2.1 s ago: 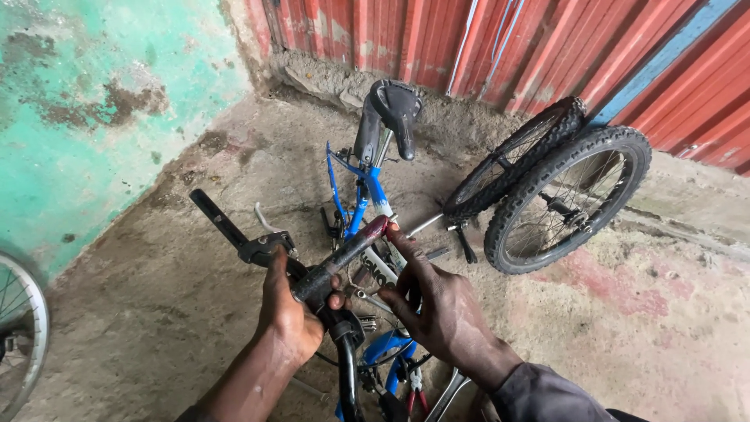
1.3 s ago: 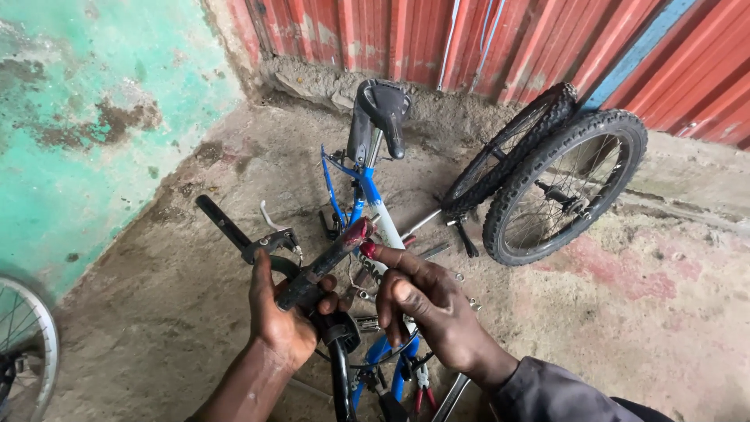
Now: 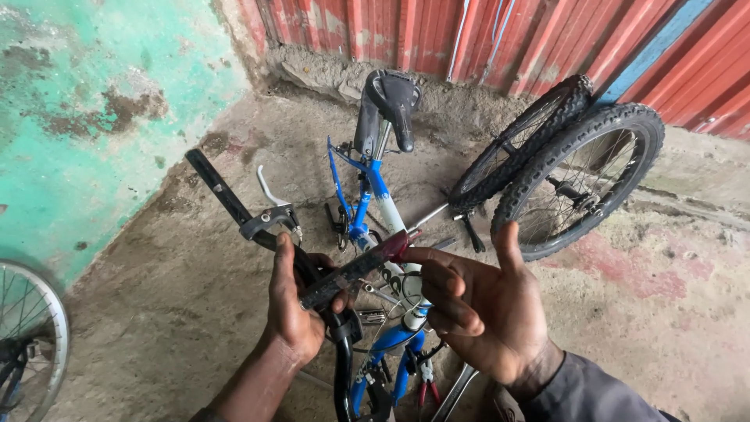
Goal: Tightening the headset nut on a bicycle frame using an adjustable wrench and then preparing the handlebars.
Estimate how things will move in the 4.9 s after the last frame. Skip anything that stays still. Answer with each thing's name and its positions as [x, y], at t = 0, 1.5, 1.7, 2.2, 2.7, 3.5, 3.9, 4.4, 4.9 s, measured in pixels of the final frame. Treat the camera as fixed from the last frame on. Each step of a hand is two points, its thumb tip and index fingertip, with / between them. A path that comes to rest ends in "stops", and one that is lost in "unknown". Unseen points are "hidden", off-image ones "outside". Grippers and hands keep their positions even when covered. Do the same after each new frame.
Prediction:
black handlebar with stem and brake lever: [319, 292] [323, 322] [325, 326] [328, 329] [330, 335] [318, 321] [314, 317] [316, 317] [320, 322]
left hand: [280, 236]/[327, 271] [313, 272]/[342, 289] [319, 278]/[342, 290] [317, 281]/[348, 289] [308, 292]/[355, 286] [283, 284]/[338, 280] [276, 277]/[331, 274] [281, 278]/[333, 275] [286, 284]/[340, 279]
right hand: [508, 219]/[400, 255] [491, 267]/[408, 298] [444, 284]/[401, 290] [444, 299]/[400, 291] [446, 301]/[411, 274] [505, 291]/[412, 300] [532, 255]/[408, 308] [517, 270]/[410, 312] [500, 293]/[416, 322]

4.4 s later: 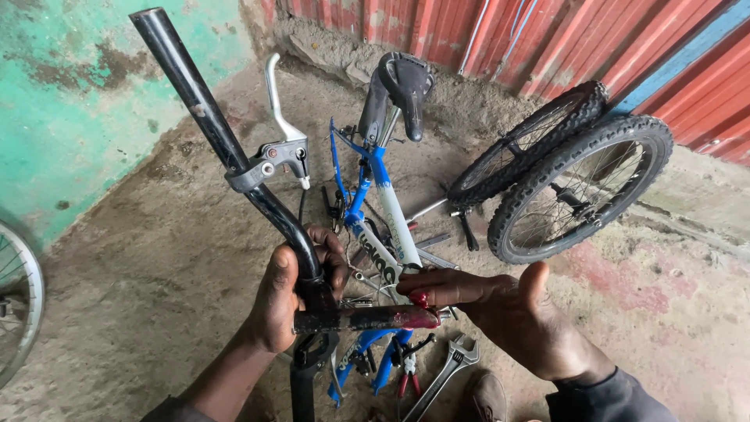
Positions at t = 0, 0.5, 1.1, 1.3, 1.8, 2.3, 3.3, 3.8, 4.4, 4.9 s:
black handlebar with stem and brake lever: [315, 299] [319, 305] [316, 303] [312, 298] [320, 308] [318, 307] [316, 306] [304, 290] [303, 283] [305, 280]
left hand: [283, 254]/[336, 257] [289, 261]/[342, 262] [285, 259]/[339, 261] [279, 253]/[335, 258] [294, 266]/[345, 265] [289, 264]/[342, 266] [291, 250]/[341, 259] [253, 223]/[314, 246] [248, 219]/[311, 254] [260, 222]/[308, 260]
right hand: [540, 268]/[418, 302] [512, 291]/[417, 313] [527, 280]/[402, 311] [535, 279]/[413, 314] [528, 273]/[416, 318] [527, 274]/[431, 322] [499, 349]/[390, 329] [411, 326]/[428, 257] [383, 298]/[408, 231] [381, 289]/[398, 230]

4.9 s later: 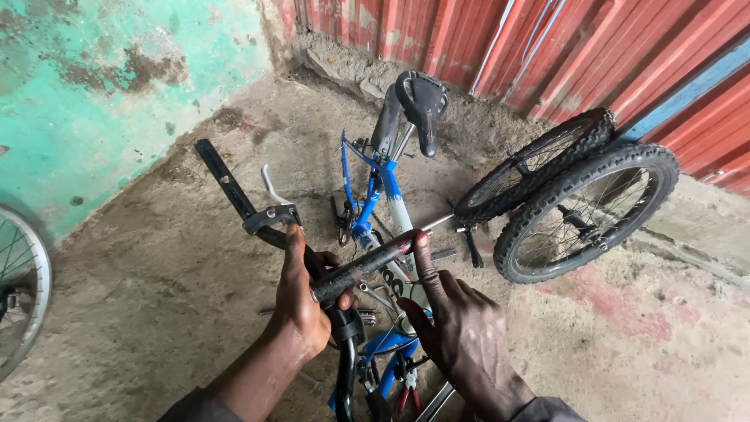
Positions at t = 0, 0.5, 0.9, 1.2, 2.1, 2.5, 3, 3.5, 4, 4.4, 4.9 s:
black handlebar with stem and brake lever: [327, 286] [332, 286] [334, 290] [355, 305] [335, 286] [327, 276] [328, 283] [332, 285] [337, 288] stops
left hand: [287, 227]/[330, 266] [298, 232]/[334, 268] [302, 228]/[338, 262] [337, 236]/[348, 270] [308, 231]/[336, 256] [293, 236]/[345, 270] [295, 236]/[349, 275] [297, 233]/[340, 268] [305, 235]/[348, 272] [297, 232]/[343, 270] [299, 232]/[344, 269]
right hand: [400, 299]/[421, 242] [398, 304]/[423, 233] [414, 311]/[426, 239] [388, 339]/[408, 273] [398, 321]/[430, 244] [375, 307]/[407, 233] [423, 273]/[409, 234] [469, 254]/[405, 261] [497, 236]/[425, 240] [513, 241]/[433, 229] [506, 271]/[430, 227]

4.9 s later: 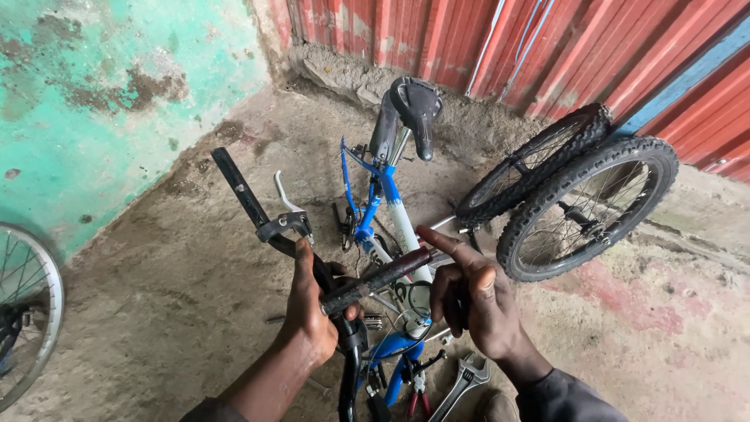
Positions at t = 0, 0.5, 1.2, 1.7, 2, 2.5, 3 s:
right hand: [493, 273]/[421, 232] [491, 261]/[415, 239] [466, 285]/[413, 241] [478, 282]/[409, 238] [469, 286]/[406, 231] [489, 283]/[408, 242] [499, 259]/[435, 236]

